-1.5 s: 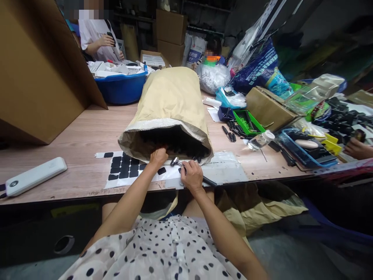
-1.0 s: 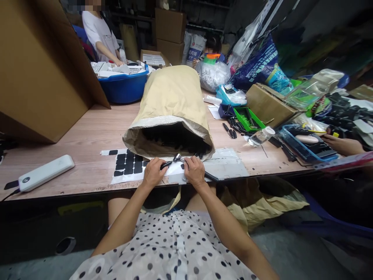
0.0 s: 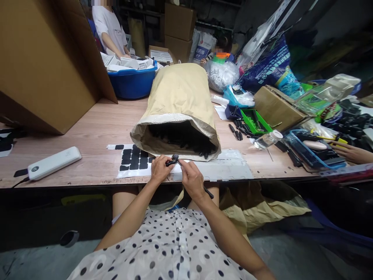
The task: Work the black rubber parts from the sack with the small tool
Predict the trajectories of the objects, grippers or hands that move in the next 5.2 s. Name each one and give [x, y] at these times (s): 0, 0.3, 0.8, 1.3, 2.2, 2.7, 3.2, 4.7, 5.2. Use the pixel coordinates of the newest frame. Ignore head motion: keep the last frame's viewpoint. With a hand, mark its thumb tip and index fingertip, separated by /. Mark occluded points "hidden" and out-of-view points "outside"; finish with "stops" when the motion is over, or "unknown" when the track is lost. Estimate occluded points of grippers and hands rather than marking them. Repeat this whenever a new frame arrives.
small hammer with black handle: [193, 177] [199, 169] [203, 169] [203, 169] [206, 165] stops
tan sack with folded rim: [167, 198] [167, 198] [167, 198] [167, 198] [162, 200] [166, 198] [170, 196] [175, 193] [174, 190]
left hand: [172, 164]/[173, 162] [172, 164]/[173, 162] [169, 161]/[172, 162] [160, 196]/[161, 197] [143, 198]/[137, 190] unknown
right hand: [183, 167]/[177, 160] [190, 161]/[185, 155] [193, 161]/[189, 156] [193, 161]/[189, 156] [183, 187]/[186, 192] unknown

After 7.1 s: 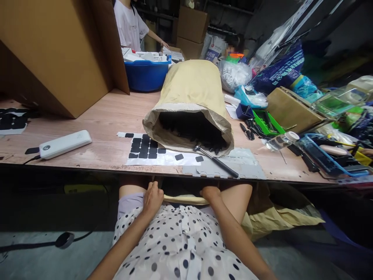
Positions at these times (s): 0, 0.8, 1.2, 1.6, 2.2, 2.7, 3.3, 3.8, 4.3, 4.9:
small hammer with black handle: [216, 161] [214, 161] [215, 161] [210, 174] [205, 177] [212, 165] stops
left hand: [157, 189]/[159, 188] [179, 142]/[182, 139] [183, 158]/[184, 155] [185, 160]/[186, 158] [186, 160]/[187, 158] [184, 153]/[184, 157] [186, 160]/[186, 163] [171, 192]/[173, 189] [186, 189]/[185, 192] [183, 132]/[181, 130]
right hand: [197, 191]/[198, 190] [207, 157]/[205, 158] [208, 156]/[207, 157] [204, 170]/[201, 160] [199, 173]/[193, 161] [205, 160]/[201, 154] [203, 160]/[201, 155] stops

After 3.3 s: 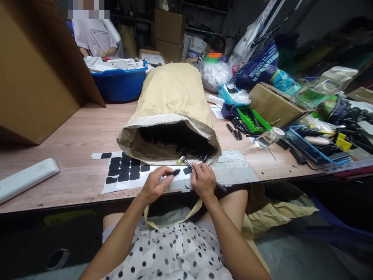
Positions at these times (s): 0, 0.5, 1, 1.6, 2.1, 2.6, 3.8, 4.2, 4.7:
small hammer with black handle: [203, 175] [204, 174] [203, 174] [201, 174] [202, 173] [198, 183] [204, 172] stops
black rubber part: hidden hidden hidden hidden [171, 168] [172, 169] [176, 184] hidden hidden
left hand: [174, 175]/[175, 177] [166, 207]/[168, 202] [178, 206]/[179, 208] [170, 141]/[168, 139] [172, 171]/[172, 168] [172, 171]/[173, 168] [178, 187]/[177, 186] [165, 204]/[167, 203] [182, 219]/[184, 210]
right hand: [194, 168]/[191, 163] [195, 168]/[192, 163] [194, 168]/[191, 163] [193, 169]/[190, 163] [192, 167]/[190, 160] [193, 177]/[187, 167] [195, 165]/[193, 162] stops

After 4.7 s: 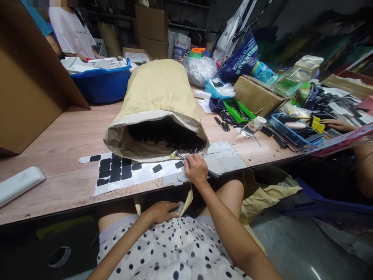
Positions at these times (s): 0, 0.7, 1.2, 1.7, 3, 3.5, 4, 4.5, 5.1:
small hammer with black handle: [196, 165] [197, 166] [195, 166] [196, 165] [198, 165] [198, 165] [199, 168] [198, 166] [194, 175]
black rubber part: hidden hidden [166, 154] [169, 168] [170, 168] hidden hidden hidden hidden
left hand: [178, 213]/[180, 205] [179, 147]/[177, 144] [169, 155]/[168, 154] [169, 171]/[170, 168] [170, 170]/[170, 169] [163, 204]/[164, 203] [189, 163]/[191, 164] unknown
right hand: [185, 160]/[184, 158] [184, 160]/[183, 158] [184, 160]/[183, 158] [184, 158]/[183, 157] [186, 159]/[184, 156] [186, 159]/[184, 158] [187, 160]/[185, 158] [186, 160]/[185, 158] [188, 167]/[182, 160]

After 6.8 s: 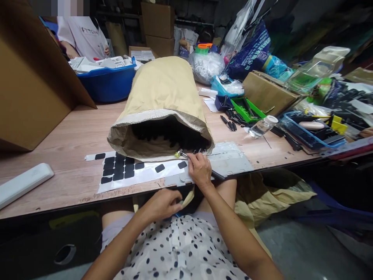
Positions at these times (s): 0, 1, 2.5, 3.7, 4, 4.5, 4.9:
small hammer with black handle: [201, 166] [201, 165] [206, 168] [204, 167] [203, 167] [203, 167] [196, 181]
right hand: [190, 159]/[186, 154] [190, 159]/[186, 154] [194, 160]/[191, 156] [192, 160]/[188, 155] [191, 160]/[188, 155] [193, 159]/[189, 155] [188, 172]/[180, 165]

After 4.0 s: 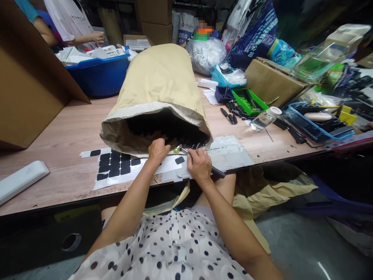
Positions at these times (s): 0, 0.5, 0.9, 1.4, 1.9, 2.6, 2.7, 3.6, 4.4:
small hammer with black handle: [201, 162] [202, 162] [194, 176] [194, 174] [203, 163] stops
black rubber part: hidden [167, 161] [167, 162] [168, 162] [166, 162] [162, 174] [170, 194] hidden hidden
black rubber part: hidden hidden hidden hidden hidden hidden hidden [166, 139] [169, 154]
left hand: [167, 145]/[167, 143] [166, 164]/[166, 161] [167, 164]/[168, 161] [167, 165]/[168, 161] [162, 167]/[165, 162] [157, 176]/[163, 175] [163, 192]/[166, 192] [168, 142]/[170, 138] [166, 155]/[167, 152]
right hand: [189, 154]/[186, 150] [191, 154]/[187, 150] [185, 168]/[178, 160] [184, 165]/[177, 158] [191, 156]/[188, 151] stops

